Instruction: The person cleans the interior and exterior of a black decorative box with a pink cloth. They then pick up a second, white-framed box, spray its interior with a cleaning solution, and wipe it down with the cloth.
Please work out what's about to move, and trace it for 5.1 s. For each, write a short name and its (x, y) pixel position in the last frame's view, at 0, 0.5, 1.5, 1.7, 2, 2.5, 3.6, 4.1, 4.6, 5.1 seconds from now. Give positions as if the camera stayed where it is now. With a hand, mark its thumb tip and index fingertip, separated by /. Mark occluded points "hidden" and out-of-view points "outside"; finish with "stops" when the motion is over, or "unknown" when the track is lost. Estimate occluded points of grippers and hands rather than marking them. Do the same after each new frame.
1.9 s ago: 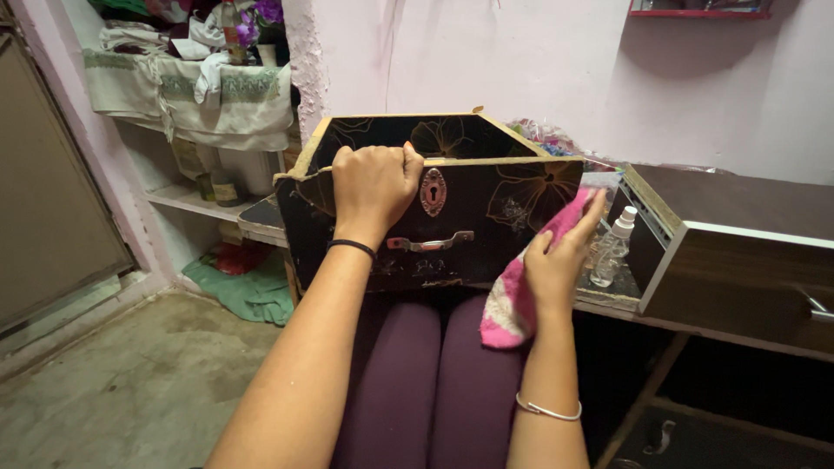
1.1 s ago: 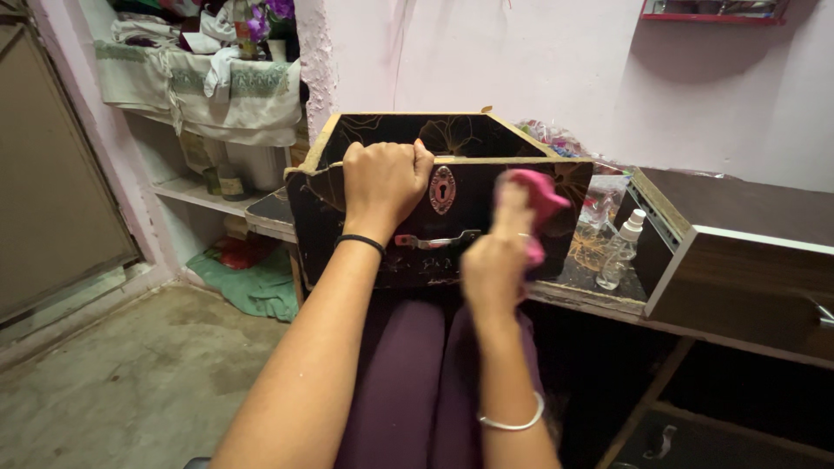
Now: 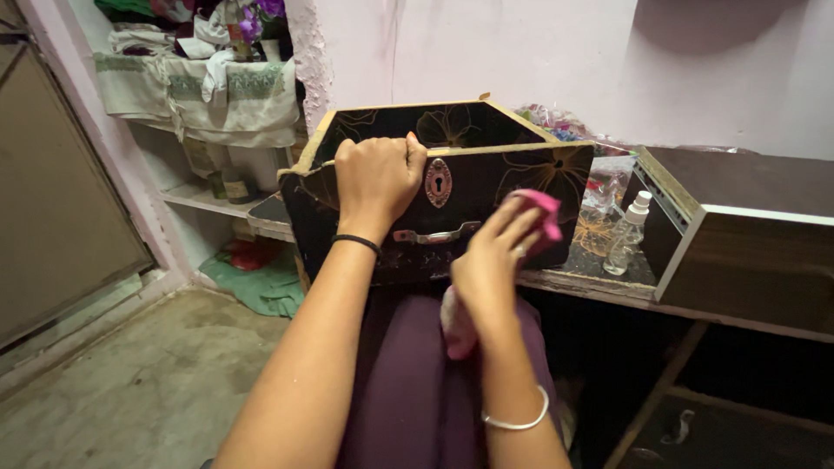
pink and white cloth: (515, 248) (477, 247) (518, 222) (521, 238) (488, 214) (477, 237) (530, 248) (537, 216) (513, 216) (515, 259)
right hand: (473, 260)/(524, 200) (427, 278)/(472, 216) (489, 231)/(513, 176) (476, 254)/(523, 191) (457, 250)/(467, 177) (440, 268)/(468, 200) (499, 253)/(545, 190) (508, 230)/(529, 166) (473, 246)/(496, 176) (466, 256)/(525, 216)

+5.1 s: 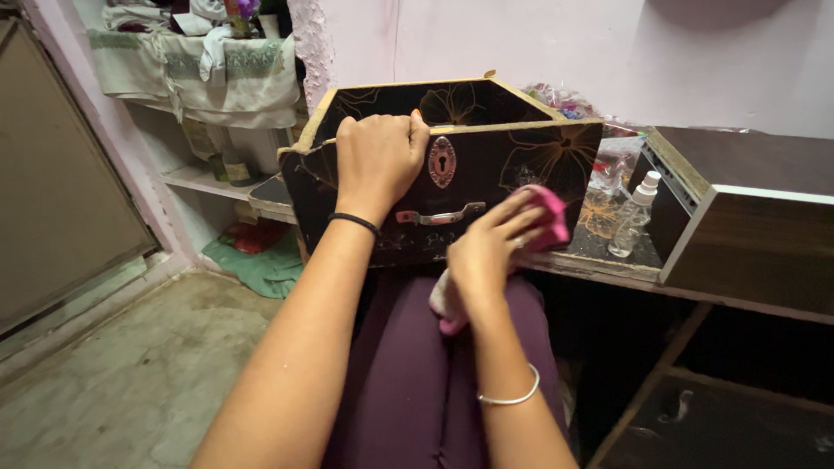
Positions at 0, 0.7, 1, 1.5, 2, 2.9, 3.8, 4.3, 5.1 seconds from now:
black drawer with gold flower pattern: (443, 176) (443, 179) (447, 180) (450, 176) (454, 175) (159, 243) (155, 405) (140, 457) outside
pink and white cloth: (521, 241) (510, 252) (454, 267) (434, 304) (433, 311) (280, 343) (277, 419) (275, 440) (229, 436)
left hand: (419, 113)/(404, 147) (422, 117)/(408, 148) (444, 125)/(416, 140) (457, 157)/(411, 149) (467, 162)/(413, 152) (163, 191)/(94, 226) (109, 374)/(97, 418) (106, 426)/(96, 468) outside
right hand: (470, 239)/(532, 197) (462, 246)/(523, 213) (447, 248)/(516, 241) (465, 255)/(465, 255) (468, 244)/(449, 237) (263, 279)/(249, 280) (242, 380)/(244, 376) (235, 433)/(234, 418) (187, 435)/(166, 427)

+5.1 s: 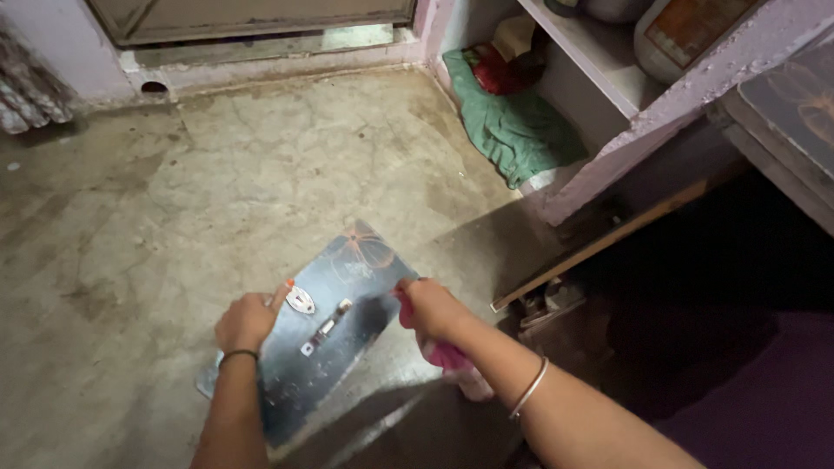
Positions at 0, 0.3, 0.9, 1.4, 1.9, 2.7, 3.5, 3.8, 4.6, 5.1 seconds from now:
black drawer with gold flower pattern: (313, 328) (284, 311) (260, 308) (271, 323) (284, 336) (332, 371) hidden hidden hidden hidden
pink and white cloth: (446, 352) (429, 339) (425, 333) (424, 331) (424, 331) (610, 275) outside hidden outside hidden
left hand: (291, 285)/(274, 303) (271, 281)/(250, 269) (289, 274)/(279, 287) (305, 295)/(296, 304) (318, 308)/(308, 318) (369, 257)/(355, 245) outside outside outside unknown
right hand: (410, 317)/(395, 292) (407, 317)/(386, 288) (411, 317)/(388, 289) (409, 309)/(387, 287) (405, 314)/(386, 290) (644, 238)/(658, 201) unknown

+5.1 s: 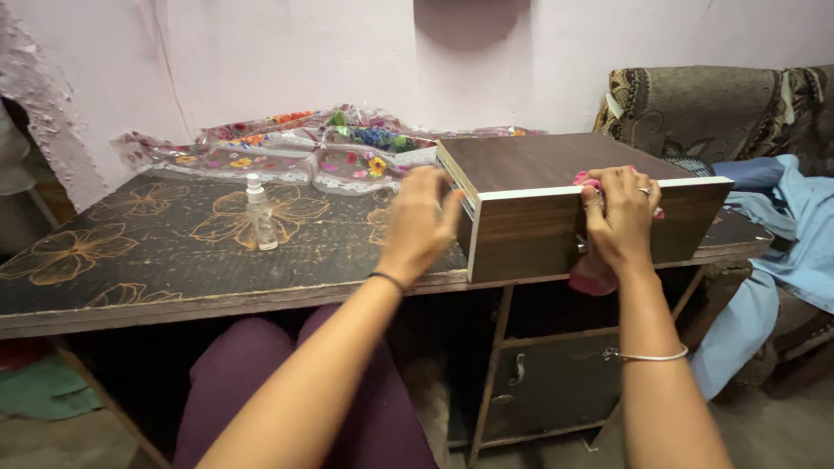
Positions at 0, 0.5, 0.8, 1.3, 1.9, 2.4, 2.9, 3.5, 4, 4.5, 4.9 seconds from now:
pink and white cloth: (590, 257) (597, 275) (672, 268) (652, 332) (613, 229) (447, 254) (366, 364) hidden (398, 305) (458, 446) outside
brown drawer with white rim: (571, 202) (588, 211) (580, 228) (570, 244) (473, 223) (284, 255) (244, 248) outside (171, 342) (237, 429) outside
left hand: (460, 195)/(444, 186) (532, 221)/(505, 205) (518, 238)/(488, 225) (500, 305)/(463, 293) (401, 334)/(382, 275) (389, 364)/(304, 222) (219, 253)/(253, 183) outside/(21, 208) outside outside outside
right hand: (585, 185)/(587, 179) (603, 199)/(592, 194) (741, 224)/(739, 201) (782, 273)/(739, 260) (764, 42)/(697, 92) outside/(431, 2) outside/(303, 88) unknown

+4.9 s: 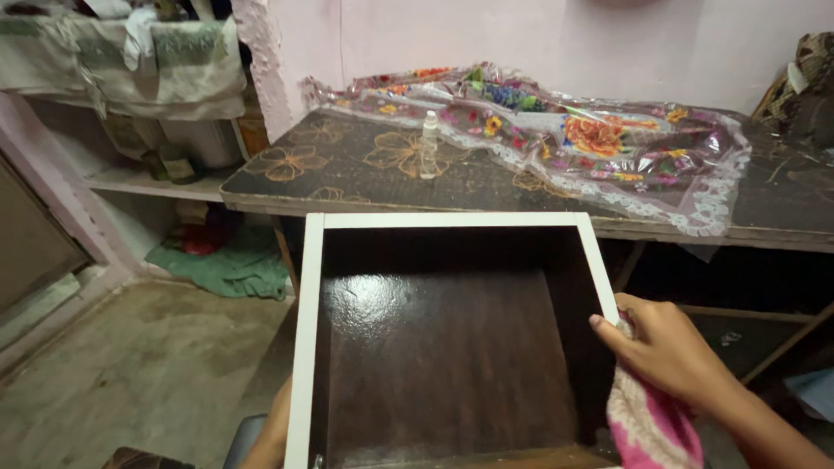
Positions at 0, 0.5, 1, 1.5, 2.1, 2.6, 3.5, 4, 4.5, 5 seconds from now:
pink and white cloth: (649, 417) (635, 314) (473, 169) (453, 170) (485, 371) (505, 339) (510, 376) (517, 387) (500, 382) (534, 383)
brown drawer with white rim: (456, 352) (461, 354) (449, 344) (461, 345) (444, 368) (449, 350) (475, 356) (472, 361) (470, 364) (482, 362)
small clear spray bottle: (429, 146) (429, 146) (429, 146) (436, 136) (449, 263) (456, 266) (460, 316) (472, 318) (465, 304) (488, 330)
left hand: (312, 369)/(329, 366) (293, 325)/(329, 314) (319, 284)/(317, 253) (337, 291)/(338, 255) (311, 291)/(315, 255) (332, 322)/(317, 254) (344, 320)/(341, 269) (336, 326)/(336, 268) (335, 326)/(337, 268) (354, 322)/(346, 266)
right hand: (590, 317)/(606, 317) (578, 225)/(628, 248) (448, 133)/(461, 91) (431, 132)/(457, 78) (422, 297)/(442, 206) (446, 283)/(432, 223) (457, 332)/(428, 280) (455, 327)/(444, 284) (448, 324)/(439, 267) (480, 347)/(458, 306)

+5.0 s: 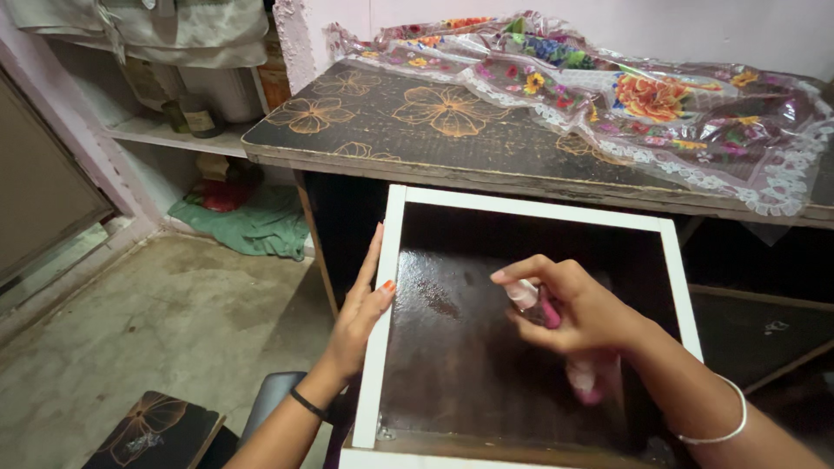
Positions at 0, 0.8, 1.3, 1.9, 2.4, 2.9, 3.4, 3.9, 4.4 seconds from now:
pink and white cloth: (584, 365) (609, 190) (605, 190) (638, 182) (544, 326) (524, 383) (558, 401) (521, 353) (507, 363)
brown drawer with white rim: (528, 339) (514, 326) (518, 327) (522, 332) (525, 343) (523, 348) (530, 350) (529, 356) (534, 356)
small clear spray bottle: (532, 305) (615, 89) (583, 126) (576, 130) stops
left hand: (389, 288)/(380, 228) (371, 282)/(372, 235) (375, 281)/(374, 234) (385, 290)/(379, 235) (391, 294)/(384, 234) (376, 295)/(377, 244) (378, 294)/(380, 245) (387, 296)/(387, 248) (395, 298)/(391, 245)
right hand: (523, 322)/(501, 277) (600, 101)/(629, 65) (570, 134)/(603, 92) (631, 80)/(668, 27) (521, 292)/(523, 270) (548, 382)/(500, 352) (531, 400)/(482, 397) (470, 291)/(450, 281) (463, 303)/(424, 283)

